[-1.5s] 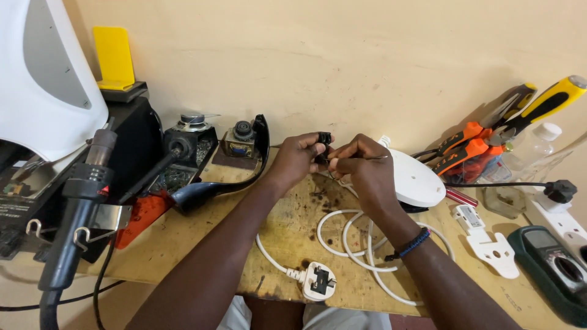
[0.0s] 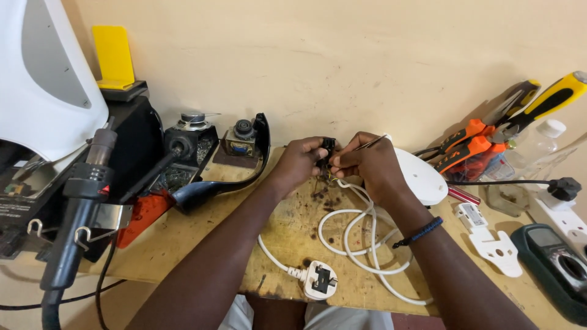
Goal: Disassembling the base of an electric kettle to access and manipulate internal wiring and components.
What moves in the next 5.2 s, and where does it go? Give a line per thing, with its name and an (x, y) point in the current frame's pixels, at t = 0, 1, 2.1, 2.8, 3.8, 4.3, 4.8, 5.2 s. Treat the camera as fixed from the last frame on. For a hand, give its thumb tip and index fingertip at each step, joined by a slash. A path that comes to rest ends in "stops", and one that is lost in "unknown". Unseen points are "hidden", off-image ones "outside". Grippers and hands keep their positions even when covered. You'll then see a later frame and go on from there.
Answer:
small black plastic connector: (327, 153) (319, 139) (316, 130) (320, 140) (314, 164) stops
metal tweezers: (366, 146) (349, 155) (363, 164) (355, 158) (340, 160) (344, 161) stops
left hand: (328, 150)/(329, 139) (319, 136)/(325, 127) (312, 131)/(323, 117) (316, 140)/(325, 124) (314, 168)/(320, 154) (317, 171)/(324, 156) stops
right hand: (335, 162)/(341, 159) (336, 151)/(330, 150) (347, 154)/(355, 151) (339, 162)/(343, 157) (316, 169)/(323, 169) (320, 169)/(327, 171) stops

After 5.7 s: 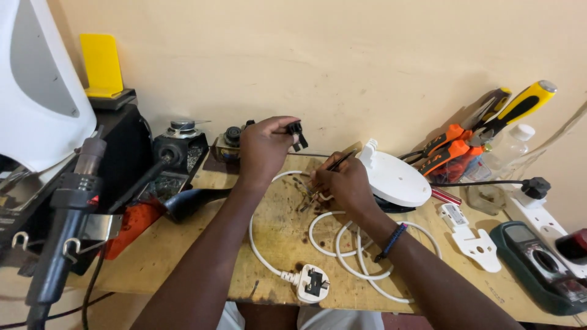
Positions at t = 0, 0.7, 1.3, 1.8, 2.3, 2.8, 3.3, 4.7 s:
small black plastic connector: (296, 134) (302, 139) (304, 137) (298, 132) (300, 130) (304, 111) (338, 108) (319, 128)
metal tweezers: (340, 161) (365, 117) (342, 111) (326, 118) (307, 149) (307, 149) hidden hidden
round white kettle base cover: (397, 179) (397, 179) (397, 179) (397, 179) (382, 176) (361, 128) (342, 126) (312, 143)
white power cord with plug: (349, 240) (349, 232) (346, 228) stops
left hand: (297, 138)/(298, 118) (309, 144)/(305, 132) (305, 143)/(311, 122) (303, 130)/(305, 112) (310, 136)/(304, 123) (303, 117)/(303, 99) (346, 119)/(331, 86) (323, 129)/(320, 109)
right hand: (317, 171)/(316, 171) (338, 139)/(350, 118) (336, 131)/(334, 129) (329, 147)/(325, 125) (355, 151)/(365, 133) (397, 92)/(396, 91) (376, 102)/(369, 94) (330, 124)/(325, 100)

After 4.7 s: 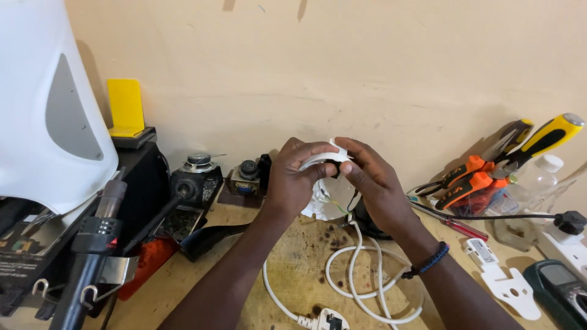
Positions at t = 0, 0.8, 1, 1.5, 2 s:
small black plastic connector: (334, 167) (331, 170) (332, 167) (326, 162) (320, 158)
left hand: (337, 167)/(334, 148) (334, 164)/(323, 157) (327, 156)/(330, 149) (329, 166)/(332, 159) (313, 150)/(318, 142)
right hand: (345, 164)/(339, 139) (332, 178)/(334, 145) (340, 168)/(340, 137) (334, 173)/(333, 150) (353, 151)/(336, 141)

